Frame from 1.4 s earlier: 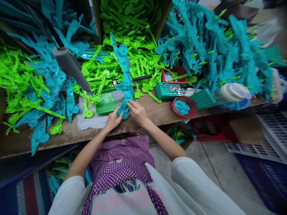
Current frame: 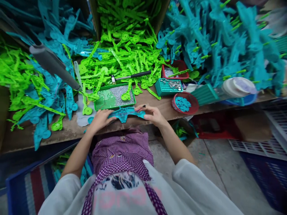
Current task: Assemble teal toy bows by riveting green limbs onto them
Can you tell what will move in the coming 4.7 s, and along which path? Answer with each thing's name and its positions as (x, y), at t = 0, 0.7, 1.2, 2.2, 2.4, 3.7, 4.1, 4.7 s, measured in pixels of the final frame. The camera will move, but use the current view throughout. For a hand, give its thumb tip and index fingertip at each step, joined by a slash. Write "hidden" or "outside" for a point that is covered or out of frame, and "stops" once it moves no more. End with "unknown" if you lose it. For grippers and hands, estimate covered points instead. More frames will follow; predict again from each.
teal toy bow body: (122, 113) (120, 115) (119, 115) (119, 115) (119, 115) (139, 116) (137, 112) (135, 115)
thin red wire with small component: hidden hidden hidden hidden hidden (115, 121) (119, 111) (135, 103)
thin red wire lead: hidden hidden (110, 123) (106, 126) (105, 129) (106, 129) hidden hidden
left hand: (116, 118)/(115, 112) (103, 117)/(105, 114) (107, 131)/(108, 128) (109, 129)/(111, 129) (107, 133)/(103, 126) (100, 127)/(98, 126) (114, 130)/(113, 129) (113, 122)/(114, 122)
right hand: (144, 117)/(137, 112) (138, 115)/(136, 113) (121, 131)/(123, 134) (106, 125)/(106, 125) (107, 130)/(108, 129) (123, 114)/(127, 114) (118, 107)/(120, 106) (134, 106)/(136, 105)

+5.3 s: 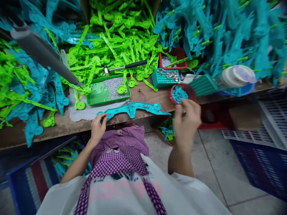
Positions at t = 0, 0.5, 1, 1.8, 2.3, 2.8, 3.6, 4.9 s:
teal toy bow body: (131, 109) (127, 109) (125, 108) (123, 108) (123, 109) (122, 108) (120, 110) (118, 111)
left hand: (107, 118)/(107, 116) (104, 124)/(101, 119) (118, 114)/(117, 113) (118, 106)/(120, 109) (119, 107)/(121, 109) (117, 107)/(119, 109) (118, 117)/(119, 115) (111, 114)/(110, 115)
right hand: (168, 111)/(170, 102) (122, 124)/(121, 126) unknown

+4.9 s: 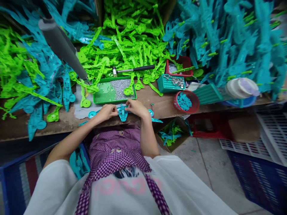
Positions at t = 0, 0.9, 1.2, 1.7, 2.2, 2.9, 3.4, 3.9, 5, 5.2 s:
teal toy bow body: (122, 112) (122, 112) (123, 112) (122, 114) (123, 112) (122, 112) (115, 111) stops
thin red wire lead: hidden hidden hidden hidden hidden hidden (100, 107) (99, 108) (91, 108) (76, 109)
left hand: (116, 113)/(115, 114) (113, 116)/(112, 114) (110, 114)/(110, 111) (122, 106)/(124, 105) (110, 112)/(112, 110) (108, 111)/(109, 110) (97, 110)/(97, 108) (97, 109)/(93, 107) (86, 105)/(84, 104) (70, 106)/(68, 103)
right hand: (126, 110)/(126, 107) (127, 114)/(124, 114) (127, 115)/(124, 114) (127, 114)/(124, 115) (127, 115)/(124, 115) (129, 115)/(124, 114) (132, 116)/(131, 106) (141, 116)/(141, 117) (140, 104)/(140, 104) (130, 112)/(133, 103)

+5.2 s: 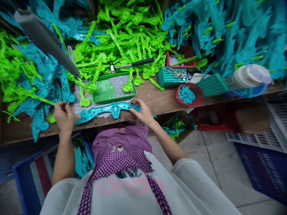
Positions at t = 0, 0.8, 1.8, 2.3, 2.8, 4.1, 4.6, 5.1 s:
teal toy bow body: (115, 109) (118, 109) (127, 108) (117, 110) (121, 109) (120, 107) (130, 105) (127, 109)
thin red wire lead: (75, 109) (76, 114) (79, 121) (85, 108) (90, 114) (67, 116) hidden hidden
left hand: (69, 107)/(67, 104) (63, 114)/(60, 114) (69, 117)/(64, 119) (73, 92)/(72, 91) (94, 114)/(96, 118) (55, 120)/(57, 121) (54, 106)/(53, 108) (49, 124)/(41, 122)
right hand: (130, 109)/(133, 100) (132, 99)/(133, 101) (139, 103)/(139, 99) (93, 118)/(93, 112) (99, 117)/(100, 118) (112, 115)/(110, 110) (120, 112)/(118, 108) (119, 115)/(116, 111)

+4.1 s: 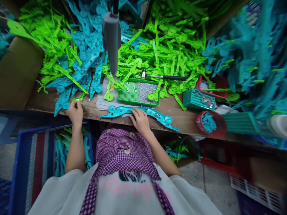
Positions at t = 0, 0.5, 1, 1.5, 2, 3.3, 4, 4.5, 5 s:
teal toy bow body: (141, 111) (150, 113) (148, 116) stops
green plastic bow limb: (73, 81) (73, 81) (73, 81) (73, 81) (73, 81) (73, 81) (70, 87) (67, 92) (61, 104)
green plastic bow limb: (78, 100) (78, 100) (78, 100) (78, 100) (78, 100) (77, 101) (87, 105) (88, 105) (92, 99)
green plastic bow limb: hidden hidden hidden (49, 81) (34, 75) hidden hidden hidden hidden
left hand: (79, 102)/(80, 104) (84, 90)/(83, 91) (74, 103)/(68, 100) (52, 87)/(48, 84) (35, 82)/(32, 81) (83, 107)/(71, 99) unknown
right hand: (131, 116)/(130, 110) (139, 116)/(138, 111) (140, 118)/(139, 114) (130, 122)/(127, 119) (116, 118)/(112, 116) unknown

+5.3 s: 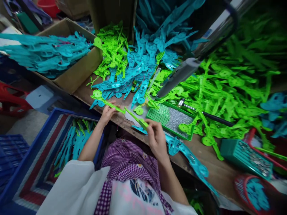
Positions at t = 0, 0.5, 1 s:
green plastic bow limb: (108, 103) (216, 135) hidden
green plastic bow limb: (142, 122) (224, 160) hidden
left hand: (116, 110)/(116, 105) (194, 165)/(198, 158) (127, 96)/(127, 92)
right hand: (147, 127)/(146, 128) (199, 150)/(224, 161) (217, 126)/(226, 124)

